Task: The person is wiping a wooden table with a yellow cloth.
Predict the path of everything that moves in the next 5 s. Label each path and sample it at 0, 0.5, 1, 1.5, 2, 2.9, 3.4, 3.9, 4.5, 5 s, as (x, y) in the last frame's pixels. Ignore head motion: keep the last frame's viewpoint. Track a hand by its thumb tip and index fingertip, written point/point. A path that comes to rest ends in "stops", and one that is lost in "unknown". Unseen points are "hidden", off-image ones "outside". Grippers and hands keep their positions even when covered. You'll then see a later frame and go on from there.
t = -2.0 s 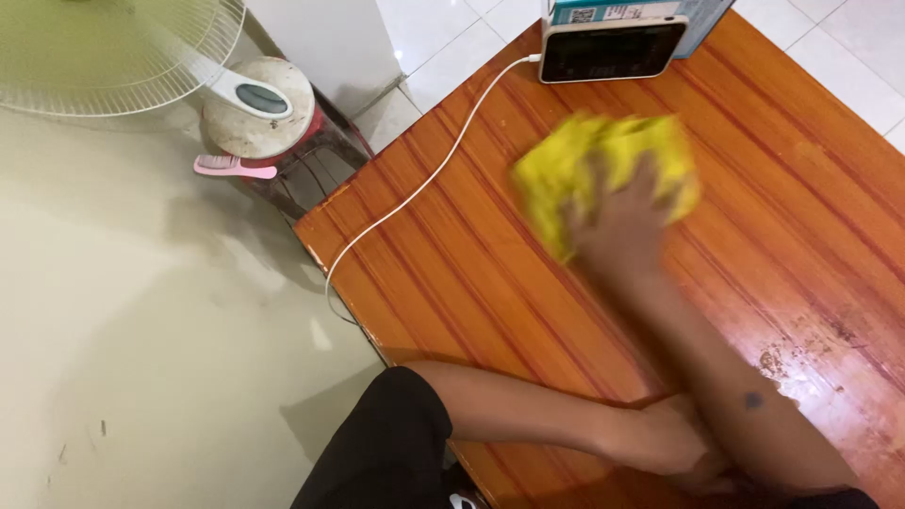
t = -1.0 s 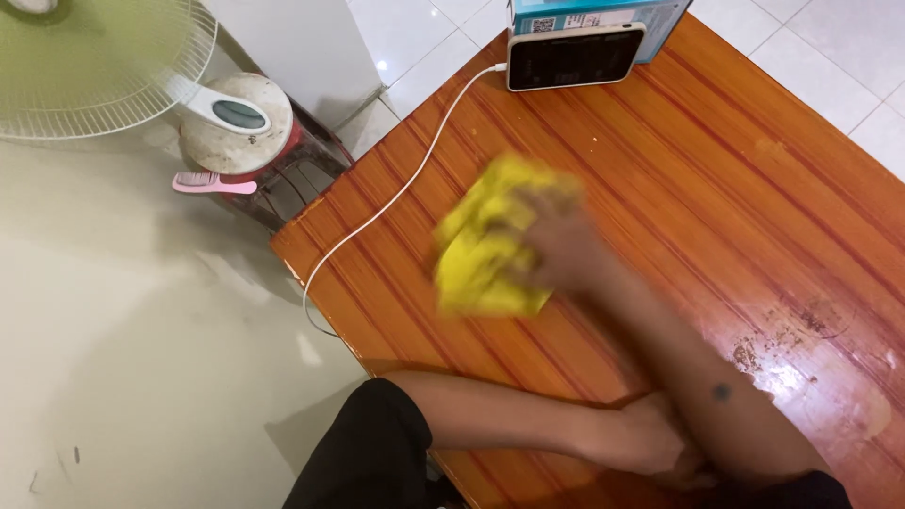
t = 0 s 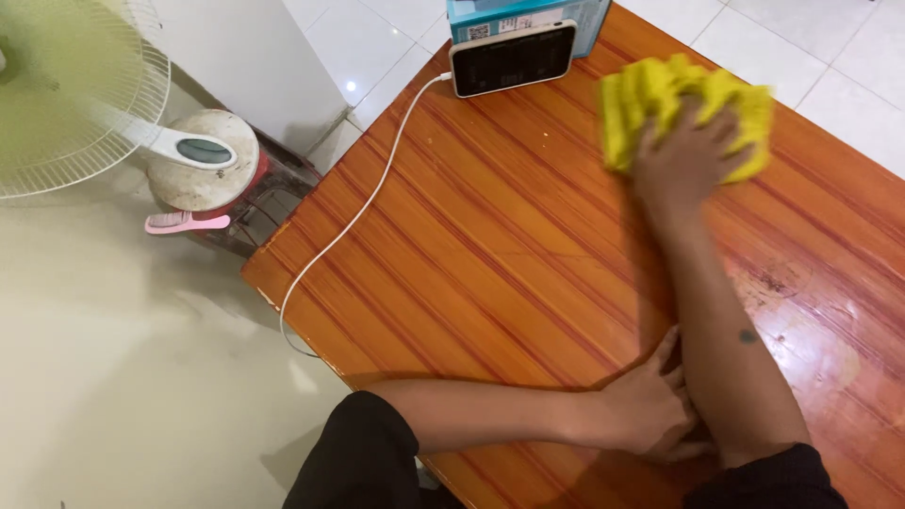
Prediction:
yellow cloth: (684, 116) (589, 192) (543, 300) outside outside outside outside outside outside outside
left hand: (703, 452)/(723, 401) (713, 460)/(724, 391) (673, 502)/(669, 485) (661, 462)/(634, 449) (665, 439)/(657, 443) (657, 414)/(640, 416) (651, 401)/(634, 400) (651, 388)/(640, 387) (644, 387)/(630, 384) (655, 402)/(636, 397)
right hand: (647, 119)/(694, 93) (592, 236)/(605, 177) (533, 343)/(534, 304) outside outside outside outside outside/(617, 508) outside outside

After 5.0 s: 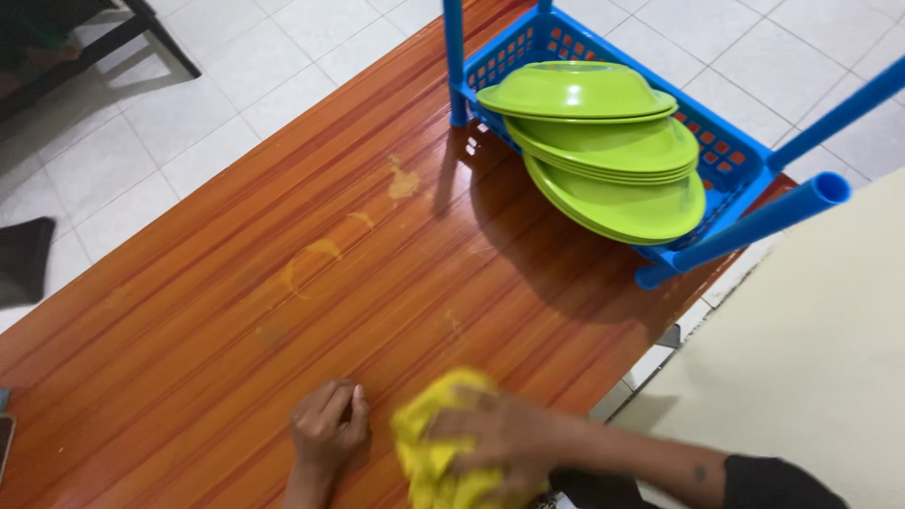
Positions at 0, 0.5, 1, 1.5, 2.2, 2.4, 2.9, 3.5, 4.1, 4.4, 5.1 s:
yellow cloth: (460, 445) (457, 425) (415, 390) (353, 372) (292, 408) (301, 180) (313, 434) (378, 354) (528, 309) (472, 409) (502, 249)
left hand: (355, 383)/(353, 394) (352, 378)/(356, 391) (351, 387)/(354, 398) (352, 406)/(357, 421) (378, 410)/(370, 428) (382, 401)/(374, 422) (453, 442)/(435, 439) (414, 428)/(399, 446) (404, 412)/(398, 428) (402, 418)/(398, 430) (335, 391)/(347, 410)
right hand: (478, 485)/(447, 460) (465, 422)/(431, 395) (438, 404)/(399, 387) (382, 386)/(337, 365) (333, 409)/(297, 415) (306, 178)/(323, 168) (362, 436)/(319, 442) (406, 370)/(372, 351) (521, 341)/(524, 316) (485, 413)/(463, 397) (486, 287)/(480, 246)

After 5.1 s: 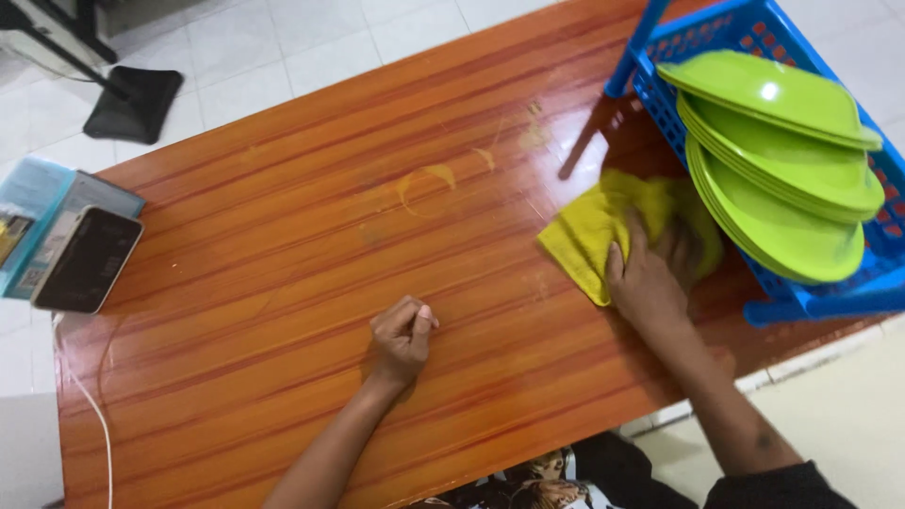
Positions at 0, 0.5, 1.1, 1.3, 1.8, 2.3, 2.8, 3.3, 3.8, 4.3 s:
yellow cloth: (622, 230) (469, 320) (427, 376) (265, 369) (337, 375) (491, 371) (378, 377) (231, 400) (388, 383) (487, 372)
left hand: (424, 303)/(426, 325) (456, 331)/(456, 268) (431, 396)/(404, 341) (290, 360)/(240, 343) (344, 382)/(303, 354) (510, 412)/(494, 353) (382, 371)/(363, 333) (266, 378)/(194, 376) (407, 395)/(382, 354) (525, 413)/(511, 351)
right hand: (591, 262)/(599, 221) (509, 198)/(496, 192) (425, 144)/(419, 148) (414, 147)/(412, 153) (375, 223)/(369, 224) (381, 223)/(376, 223) (377, 220)/(374, 220) stops

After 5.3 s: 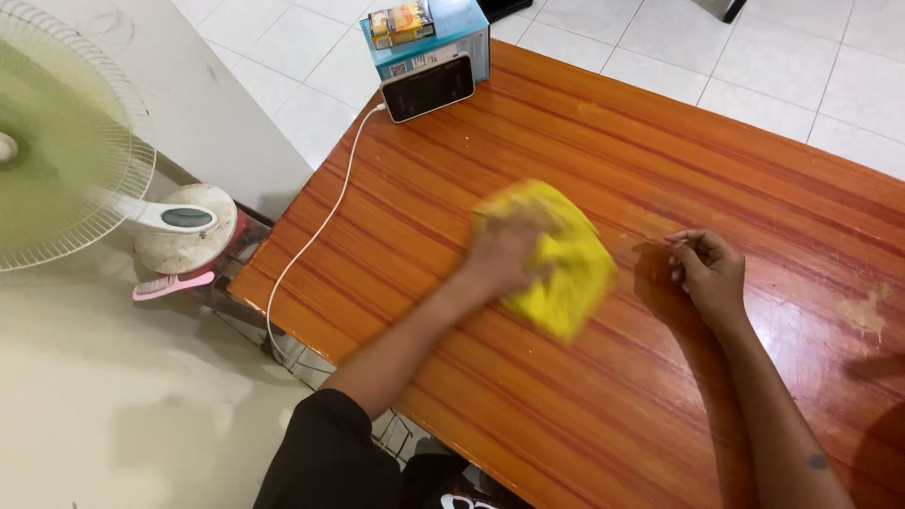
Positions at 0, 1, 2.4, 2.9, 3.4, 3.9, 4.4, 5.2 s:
yellow cloth: (547, 259) (559, 290) (443, 175) (593, 317) (578, 295) (497, 199) (598, 292) (590, 275)
left hand: (559, 269)/(555, 222) (570, 303)/(592, 269) (479, 180)/(455, 140) (589, 361)/(636, 319) (589, 334)/(620, 284) (524, 215)/(509, 169) (596, 330)/(629, 296) (590, 308)/(624, 266)
right hand: (676, 243)/(671, 241) (656, 246)/(656, 240) (656, 251)/(658, 244) stops

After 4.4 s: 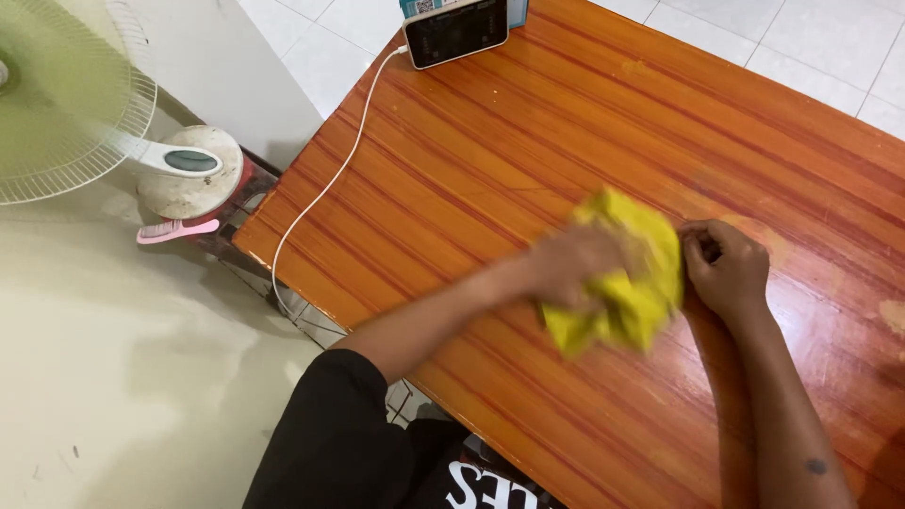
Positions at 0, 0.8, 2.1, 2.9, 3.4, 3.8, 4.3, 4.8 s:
yellow cloth: (615, 271) (609, 252) (634, 343) (630, 360) (539, 193) (617, 319) (591, 288) (572, 244)
left hand: (608, 311)/(649, 278) (605, 287)/(646, 246) (628, 388)/(676, 334) (615, 404)/(663, 358) (566, 217)/(553, 161) (617, 366)/(652, 304) (588, 320)/(616, 263) (587, 273)/(595, 214)
right hand: (685, 236)/(686, 231) (688, 234)/(687, 227) (688, 235)/(688, 228) (687, 234)/(688, 233) (686, 234)/(685, 232) (686, 234)/(689, 232) (664, 234)/(663, 229) (671, 236)/(670, 231)

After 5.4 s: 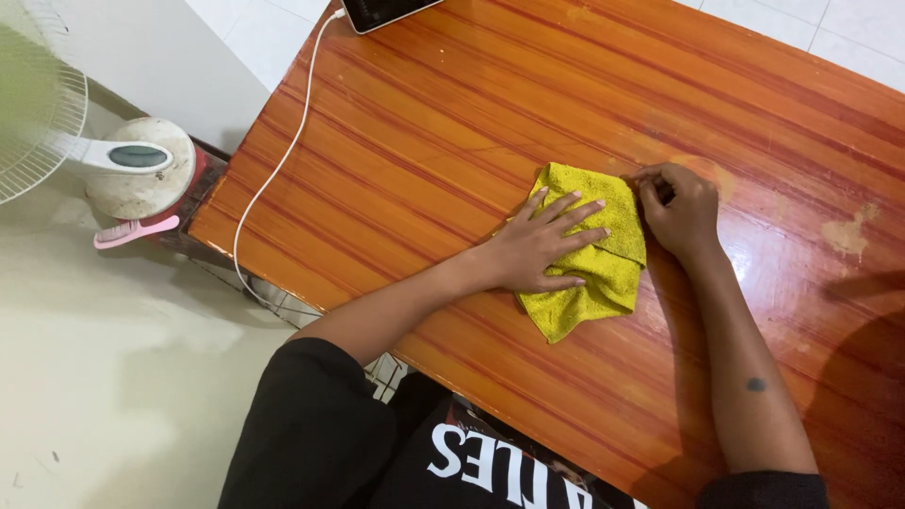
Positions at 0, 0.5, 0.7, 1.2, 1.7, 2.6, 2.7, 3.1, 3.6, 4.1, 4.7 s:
yellow cloth: (580, 249) (558, 212) (559, 214) (564, 217) (534, 169) (527, 190) (563, 259) (487, 257) (514, 296) (408, 207) (573, 364)
left hand: (579, 286)/(607, 231) (566, 243)/(581, 186) (572, 242)/(584, 185) (579, 245)/(588, 186) (555, 193)/(547, 135) (556, 214)/(556, 151) (586, 301)/(604, 227) (501, 291)/(517, 231) (536, 331)/(551, 271) (428, 228)/(416, 178) (569, 417)/(609, 369)
right hand: (642, 180)/(641, 175) (647, 180)/(648, 175) (648, 180)/(648, 173) (647, 178)/(650, 170) (652, 177)/(651, 179) (647, 200)/(659, 186) (648, 200)/(660, 187) (644, 199)/(652, 196) (640, 200)/(642, 201) stops

